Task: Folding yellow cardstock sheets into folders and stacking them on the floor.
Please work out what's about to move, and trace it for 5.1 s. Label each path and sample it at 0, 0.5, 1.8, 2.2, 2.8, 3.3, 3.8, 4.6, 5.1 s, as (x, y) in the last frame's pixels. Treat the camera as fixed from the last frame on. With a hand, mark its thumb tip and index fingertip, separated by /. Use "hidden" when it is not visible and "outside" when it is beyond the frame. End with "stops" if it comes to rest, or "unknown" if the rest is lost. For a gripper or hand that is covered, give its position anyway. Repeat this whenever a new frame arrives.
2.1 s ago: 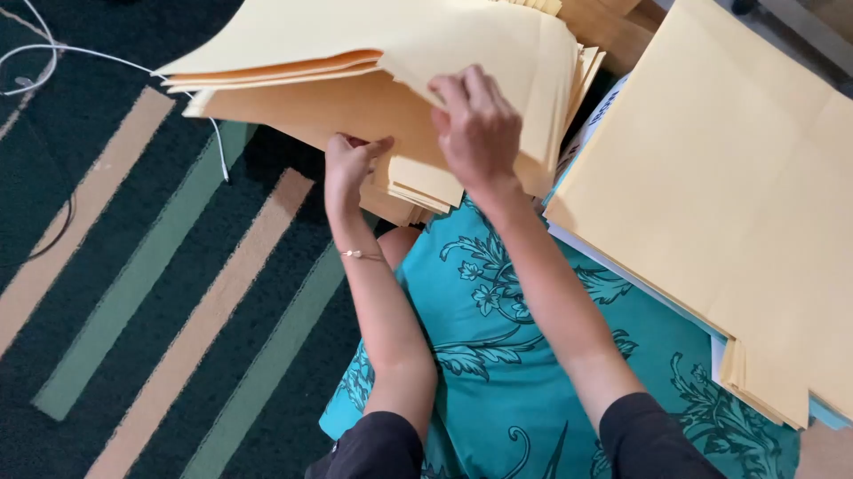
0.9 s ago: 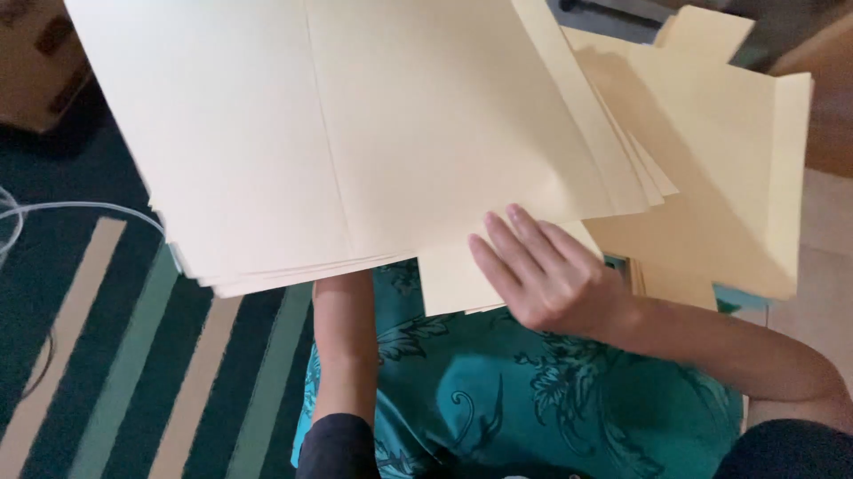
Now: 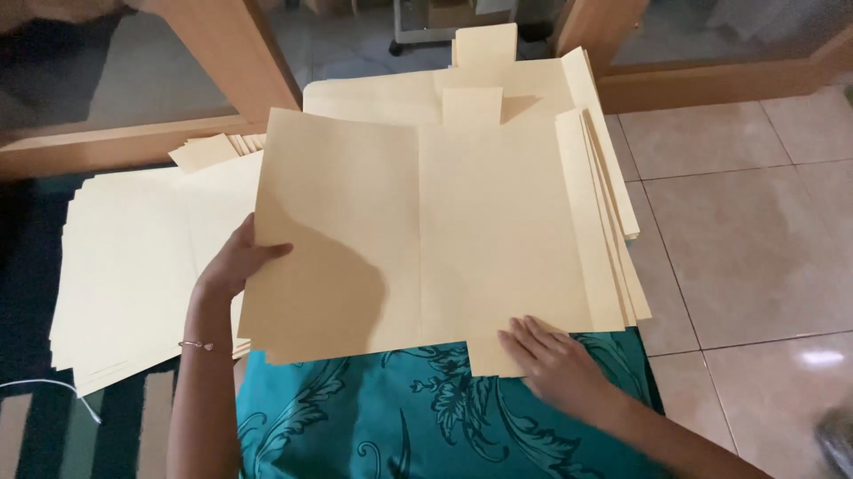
bunch of yellow cardstock sheets: (433, 233) (432, 245) (416, 220) (415, 224) (439, 236) (449, 226) (451, 217) (457, 205) (446, 221)
left hand: (285, 252)/(276, 216) (300, 263)/(282, 235) (316, 238)/(276, 191) (312, 230)/(269, 187) (307, 221)/(272, 187) (446, 80)/(433, 106) (485, 101)/(451, 70) (481, 186)/(432, 148) (524, 342)/(494, 306)
right hand: (529, 370)/(505, 329) (498, 194)/(495, 186) (299, 124)/(311, 105) (291, 122)/(293, 122) (380, 101)/(369, 112) (498, 72)/(490, 90) (553, 87)/(557, 86) (656, 198)/(641, 180) (620, 316)/(581, 281)

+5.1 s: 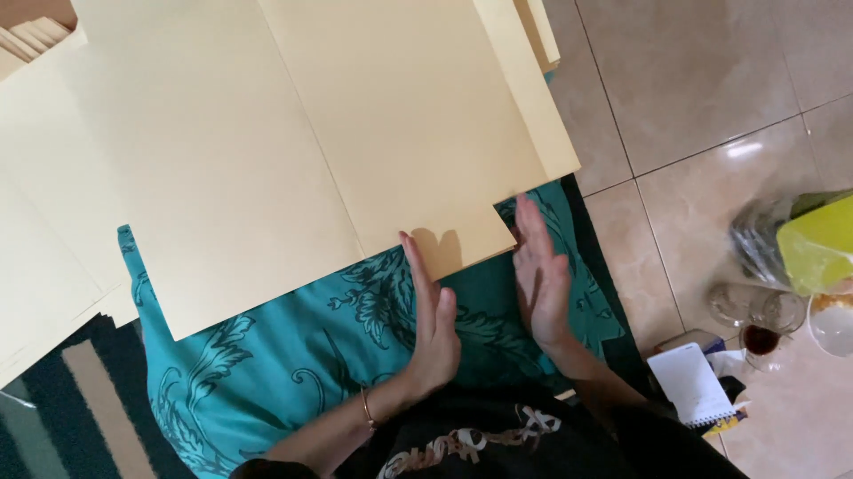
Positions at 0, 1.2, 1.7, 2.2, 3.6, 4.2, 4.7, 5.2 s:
bunch of yellow cardstock sheets: (323, 136) (332, 92) outside (337, 13) outside outside stops
bunch of yellow cardstock sheets: (47, 226) (47, 226) (47, 226) (47, 226) (47, 226) (47, 226) (47, 226) outside
left hand: (448, 289)/(411, 241) (215, 246)/(203, 244) (227, 129)/(216, 141) (229, 124)/(210, 137) (172, 128)/(145, 142) (99, 262)/(67, 307) (128, 263)/(130, 274) outside/(0, 288)
right hand: (563, 256)/(519, 198) (480, 230)/(514, 172) (458, 134)/(487, 91) (462, 129)/(502, 100) (520, 48)/(543, 24) (24, 282)/outside (127, 309)/(67, 259) (27, 255)/(1, 258)

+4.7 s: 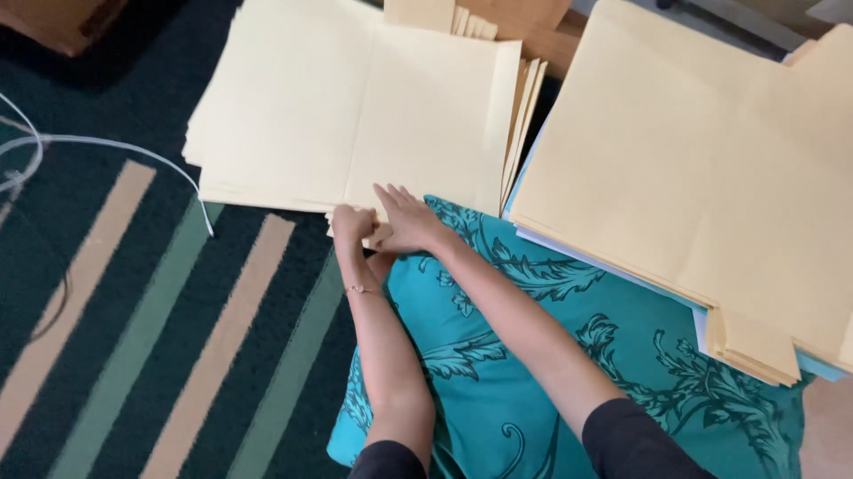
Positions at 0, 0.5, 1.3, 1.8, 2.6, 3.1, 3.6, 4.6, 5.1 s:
bunch of yellow cardstock sheets: (360, 117) (358, 99) (290, 52) (374, 50) (645, 309) (637, 315) (678, 309) (634, 295) (636, 289)
left hand: (381, 214)/(368, 220) (319, 162)/(327, 172) (277, 144)/(247, 131) (323, 215)/(270, 182) (480, 205)/(481, 190) (518, 210)/(504, 181) (566, 199)/(541, 150) (851, 150)/(758, 156) (814, 164)/(735, 144)
right hand: (377, 250)/(374, 186) (398, 176)/(381, 164) (445, 148)/(498, 136) (610, 94)/(644, 68) outside (749, 287)/(749, 236) (634, 101)/(618, 92) outside/(831, 165) outside/(847, 203)

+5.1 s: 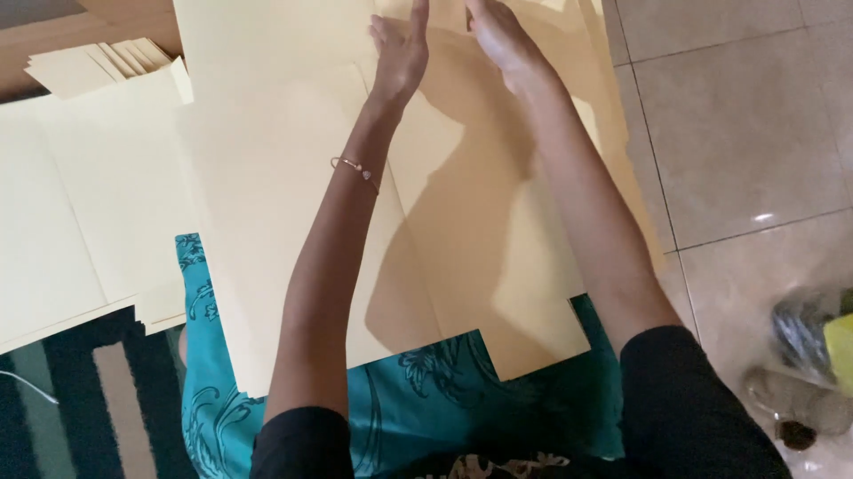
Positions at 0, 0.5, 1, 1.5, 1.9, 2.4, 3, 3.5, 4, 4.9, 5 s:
bunch of yellow cardstock sheets: (407, 213) (399, 198) (401, 202) (405, 189) (416, 188) (411, 201) (400, 52) (397, 59) (414, 52) (431, 65) (431, 65)
left hand: (423, 7)/(381, 18) (472, 361)/(425, 299) (515, 390)/(476, 333) (231, 260)/(156, 269) (234, 262)/(216, 247) (239, 296)/(190, 250) (228, 123)/(187, 82) (245, 133)/(186, 95) (274, 120)/(201, 89) (299, 147)/(237, 117) (259, 160)/(194, 145)
right hand: outside/(475, 27) (615, 271)/(593, 249) (573, 332)/(561, 297) (650, 163)/(634, 175) (624, 180)/(613, 158) (630, 197)/(627, 165) (593, 73)/(608, 59) (586, 82)/(623, 59) (590, 74)/(628, 51) (422, 115)/(446, 63) (425, 105)/(451, 59)

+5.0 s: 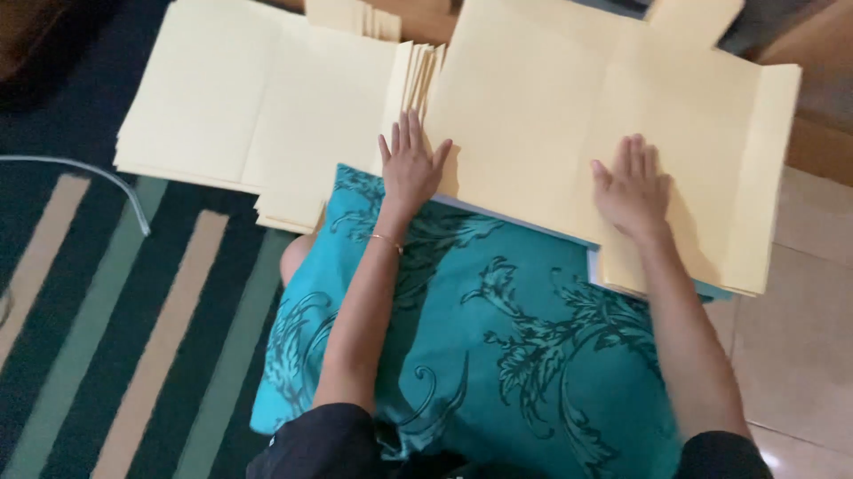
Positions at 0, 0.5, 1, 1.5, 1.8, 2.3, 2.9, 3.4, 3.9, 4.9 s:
bunch of yellow cardstock sheets: (267, 104) (267, 104) (256, 101) (207, 116) (218, 132) (252, 89) (568, 154) (546, 220) (533, 228) hidden
left hand: (452, 142)/(412, 110) (252, 183)/(255, 199) (231, 180)/(243, 182) (216, 177)/(222, 184) (232, 195)/(229, 192) (195, 192)/(181, 172) (482, 252)/(472, 229) (552, 395)/(546, 415) (586, 149)/(579, 110) unknown
right hand: (596, 162)/(625, 142) (300, 179)/(302, 160) (289, 178)/(293, 182) (260, 190)/(247, 197) (282, 146)/(308, 117) (337, 86)/(348, 46) (703, 226)/(735, 179) (716, 298)/(726, 266) (712, 170)/(757, 144) (730, 271)/(737, 239)

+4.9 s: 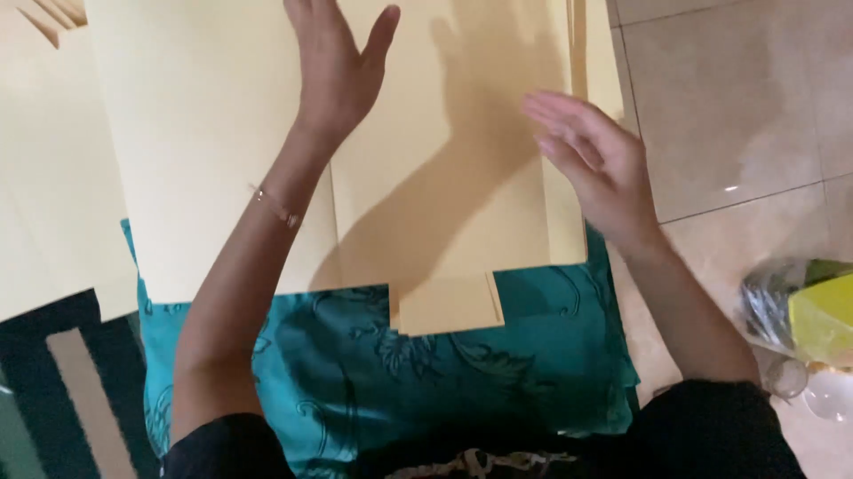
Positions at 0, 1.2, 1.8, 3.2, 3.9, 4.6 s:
right hand: (541, 147)/(539, 98) (582, 320)/(617, 256) (595, 207)/(595, 188) outside (313, 93)/(350, 25) outside

